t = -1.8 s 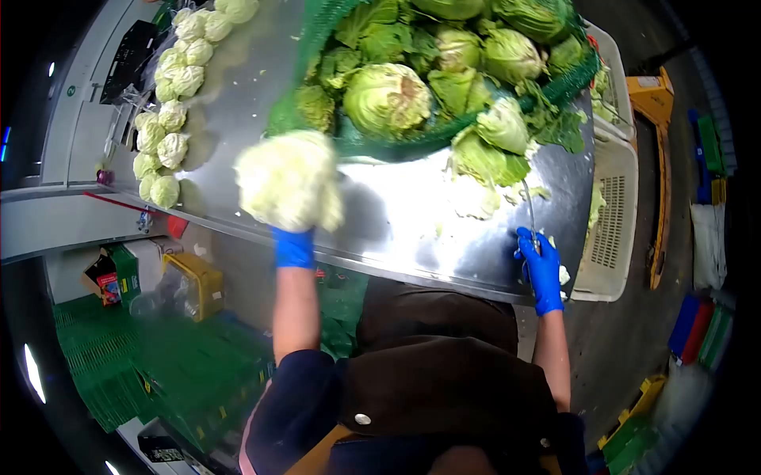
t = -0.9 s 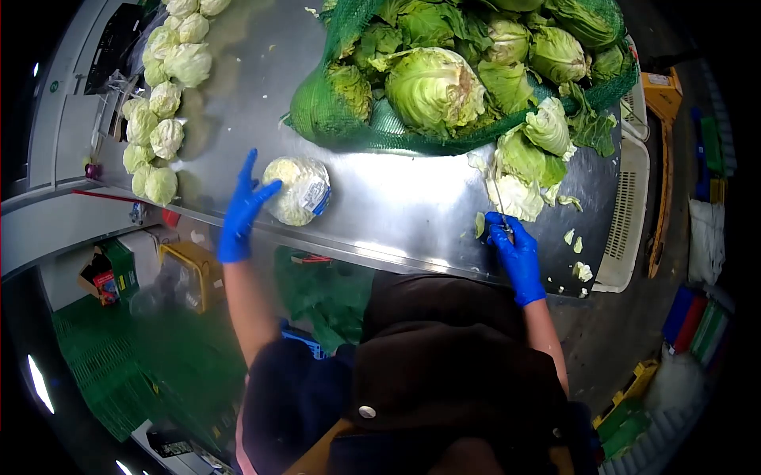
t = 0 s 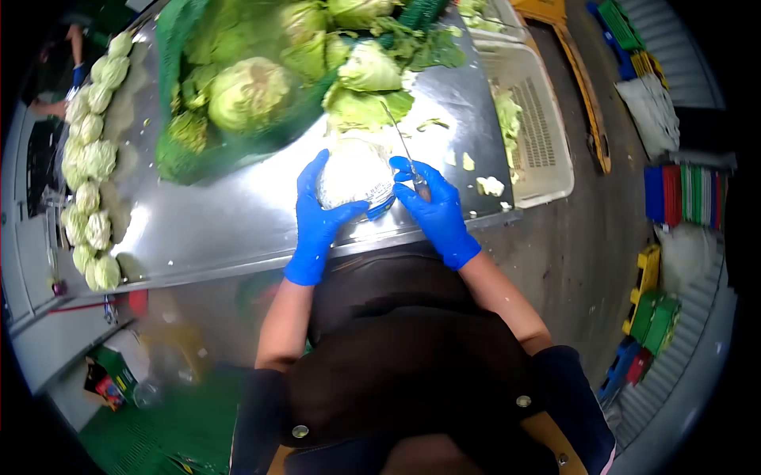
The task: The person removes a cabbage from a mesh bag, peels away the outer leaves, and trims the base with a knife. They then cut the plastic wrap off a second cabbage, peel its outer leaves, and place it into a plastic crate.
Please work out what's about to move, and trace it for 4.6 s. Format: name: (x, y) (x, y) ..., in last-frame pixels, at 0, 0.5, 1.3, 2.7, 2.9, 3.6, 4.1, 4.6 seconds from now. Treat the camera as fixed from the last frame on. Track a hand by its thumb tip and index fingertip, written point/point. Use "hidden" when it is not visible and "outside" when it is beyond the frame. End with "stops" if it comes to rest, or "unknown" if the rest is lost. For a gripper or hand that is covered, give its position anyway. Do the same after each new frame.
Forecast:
white cabbage head: (356, 178) (386, 185) (380, 181) (375, 192) (373, 198) (379, 203) (365, 185) (331, 206)
curved knife: (408, 157) (440, 201) (412, 154) (419, 147) (411, 164) (417, 167) (438, 181) (498, 130)
clear plastic wrap with blue label: (363, 190) (390, 192) (383, 188) (377, 205) (371, 214) (382, 209) (364, 188) (330, 209)
left hand: (366, 206)/(324, 157) (409, 207)/(366, 149) (408, 205)/(352, 159) (346, 172)/(346, 162) (342, 172)/(344, 165) (386, 221)/(344, 186) (391, 195)/(331, 171) (293, 209)/(312, 189)
right hand: (396, 190)/(400, 162) (457, 218)/(459, 212) (411, 171)/(414, 158) (411, 183)/(411, 163) (402, 192)/(408, 167) (411, 183)/(411, 179) (424, 191)/(429, 173) (484, 140)/(487, 126)

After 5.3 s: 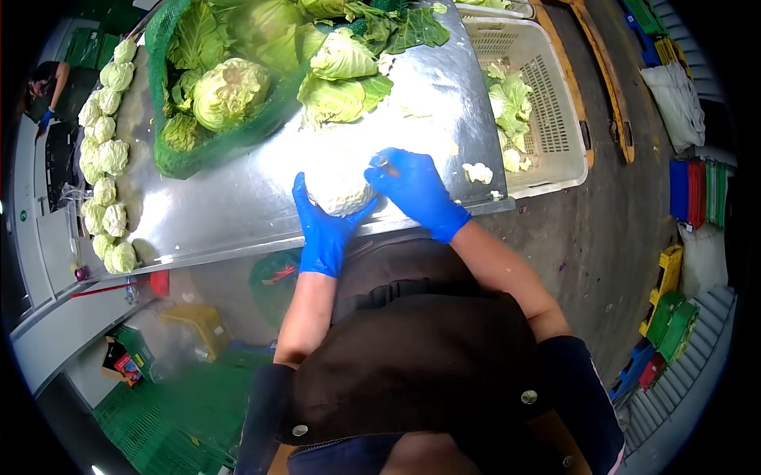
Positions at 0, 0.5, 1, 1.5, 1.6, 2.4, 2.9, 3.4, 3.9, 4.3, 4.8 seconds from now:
white cabbage head: (340, 180) (362, 178) (369, 177) (357, 169) (354, 168) (365, 190) (366, 176) (369, 165) (393, 154) stops
curved knife: (378, 163) (414, 130) (412, 125) (406, 155) (398, 161) (435, 108) (369, 161) (364, 159) (406, 102) (430, 86) (429, 111)
clear plastic wrap with blue label: (340, 184) (362, 181) (369, 179) (358, 164) (356, 163) (359, 176) (359, 166) (355, 156) (360, 165) (365, 157) (379, 139)
left hand: (298, 171)/(343, 156) (327, 167)/(345, 160) (361, 174)/(358, 165) (321, 163)/(322, 156) (316, 163)/(319, 154) (306, 186)/(311, 175) (325, 166)/(328, 147) (321, 158)/(323, 136) (295, 170)/(295, 157) (317, 160)/(312, 145) (343, 144)/(337, 124)
right hand: (367, 177)/(373, 169) (397, 171)/(395, 169) (395, 157)/(390, 156) (388, 179)/(395, 151) (382, 185)/(390, 151) (414, 135)/(410, 135) (368, 202)/(379, 150) (370, 193)/(379, 170) (406, 150)/(404, 152) (404, 147)/(407, 139) (401, 126)/(411, 127)

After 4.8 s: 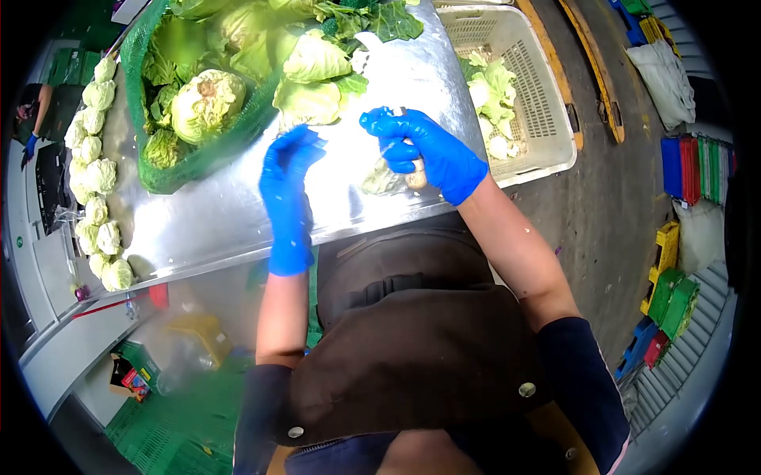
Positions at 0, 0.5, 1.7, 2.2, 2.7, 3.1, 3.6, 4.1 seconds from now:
white cabbage head: (366, 160) (360, 150) (320, 212) (329, 201) (331, 203) (337, 193) (335, 210) (344, 193)
curved knife: (398, 109) (419, 97) (350, 149) (360, 187) (386, 175) (402, 199) (388, 199) (378, 198)
clear plastic wrap with blue label: (351, 142) (376, 150) (350, 194) (349, 213) (356, 215) (363, 217) (365, 228) (360, 217)
left hand: (315, 150)/(308, 130) (384, 171)/(378, 160) (357, 197)/(350, 189) (351, 234)/(344, 213) (336, 241)/(332, 224) (339, 243)/(337, 232) (347, 253)/(336, 245) (346, 236)/(334, 220)
right hand: (371, 127)/(381, 128) (394, 111)/(389, 105) (377, 201)/(352, 159) (365, 223)/(365, 215) (390, 215)/(387, 207) (405, 226)/(404, 215) (402, 221)/(404, 204) (401, 222)/(401, 205)

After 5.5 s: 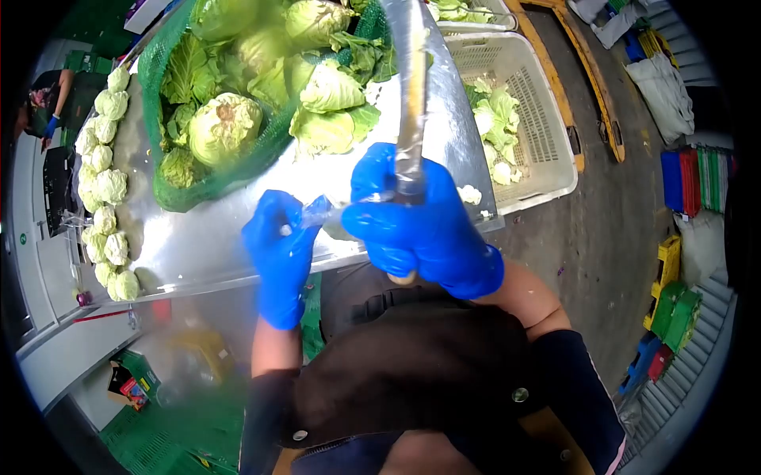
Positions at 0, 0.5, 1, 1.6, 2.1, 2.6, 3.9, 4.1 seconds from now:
white cabbage head: (345, 208) (345, 208) (345, 208) (345, 208) (264, 240) (281, 233) (291, 252) (293, 252)
curved knife: (411, 131) (374, 127) (394, 117) (342, 159) (286, 192) (337, 186) (308, 245) (325, 242)
clear plastic wrap with blue label: (323, 215) (279, 202) (247, 193) (297, 358) (262, 266) hidden hidden hidden
white foam net sleeve: hidden hidden hidden (291, 244) (289, 238) (290, 238) (302, 263) (307, 266)
left hand: (319, 205)/(297, 216) (351, 208)/(345, 188) (205, 236)/(205, 216) (267, 363)/(256, 365) (246, 266)/(243, 259) (240, 311)/(249, 306) (294, 288)/(290, 282) (293, 290)/(288, 285)
right hand: (345, 211)/(362, 194) (312, 214)/(335, 189) (362, 145)/(368, 119) (347, 197)/(344, 184) (293, 217)/(290, 196) (336, 213)/(334, 207) (320, 261)/(313, 245) (333, 255)/(330, 246)

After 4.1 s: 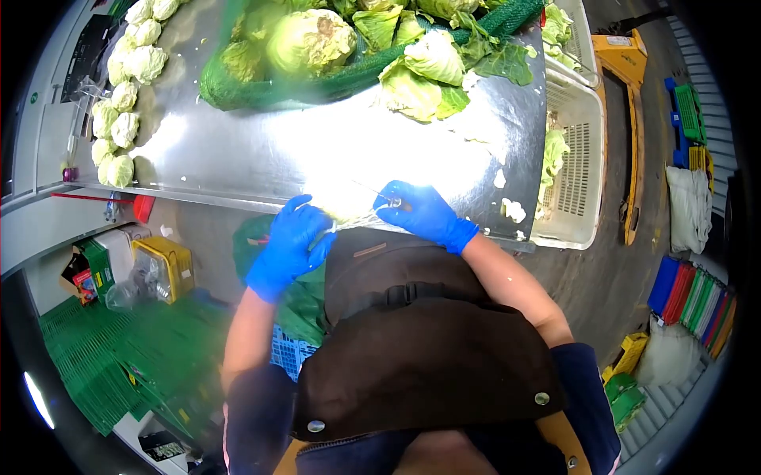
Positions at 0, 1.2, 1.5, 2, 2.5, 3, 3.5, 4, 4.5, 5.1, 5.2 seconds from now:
white cabbage head: (345, 194) (337, 191) (361, 197) (376, 214) (361, 229) (419, 168) (462, 167) (458, 164) (459, 164) (464, 169) (467, 173)
curved knife: (380, 197) (378, 166) (375, 181) (456, 206) (505, 140) (457, 151) (511, 155) (510, 152) (507, 152) (493, 165) (494, 175)
white foam net sleeve: (353, 214) (363, 186) (382, 181) (450, 195) (416, 178) (387, 157) (297, 209) (251, 323) (362, 270) stops
left hand: (330, 234)/(329, 226) (295, 159)/(333, 151) (320, 158)/(357, 157) (346, 165)/(388, 163) (354, 175)/(386, 167) (338, 152)/(354, 139) (217, 204)/(232, 209) (234, 297)/(235, 296) (329, 202)/(303, 166) (469, 200)/(458, 131) (471, 201)/(464, 137)
right hand: (384, 213)/(382, 203) (362, 183)/(362, 158) (386, 198)/(390, 167) (452, 175)/(443, 186) (482, 156)/(492, 139) (430, 176)/(446, 141) (497, 162)/(491, 145) (498, 158)/(490, 144) (498, 158)/(490, 148) (485, 174)/(485, 168) (489, 185)/(494, 173)

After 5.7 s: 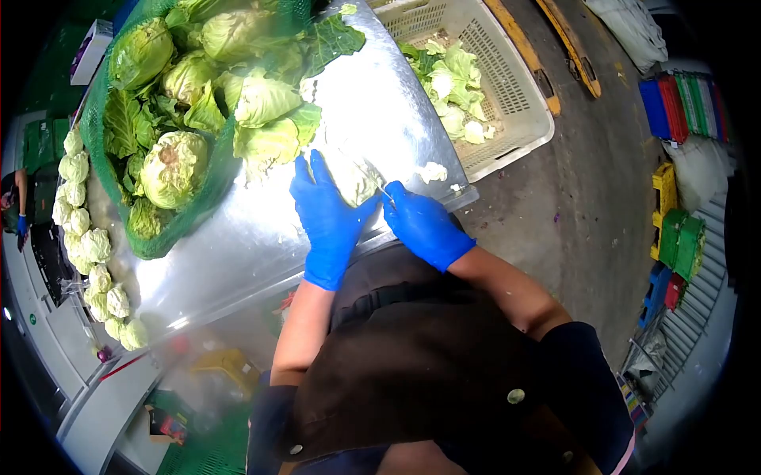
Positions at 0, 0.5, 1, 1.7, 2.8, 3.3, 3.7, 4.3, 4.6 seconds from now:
white cabbage head: (350, 176) (341, 165) (323, 205) (311, 209) (338, 165) (332, 182) (342, 192) (336, 168) (334, 169)
curved knife: (378, 185) (373, 177) (355, 170) (327, 158) (380, 138) (346, 120) (352, 126) (363, 137) (377, 166)
left hand: (376, 194)/(313, 152) (369, 188)/(306, 149) (349, 226)/(291, 194) (337, 235)/(277, 209) (359, 189)/(311, 135) (347, 208)/(297, 157) (340, 220)/(309, 160) (358, 185)/(289, 150) (358, 190)/(299, 162)
right hand: (388, 206)/(391, 196) (382, 173)/(383, 185) (379, 187)/(369, 170) (321, 195)/(325, 161) (356, 154)/(366, 115) (342, 126)/(343, 109) (351, 150)/(356, 101) (349, 149)/(361, 136) (365, 175)/(383, 168)

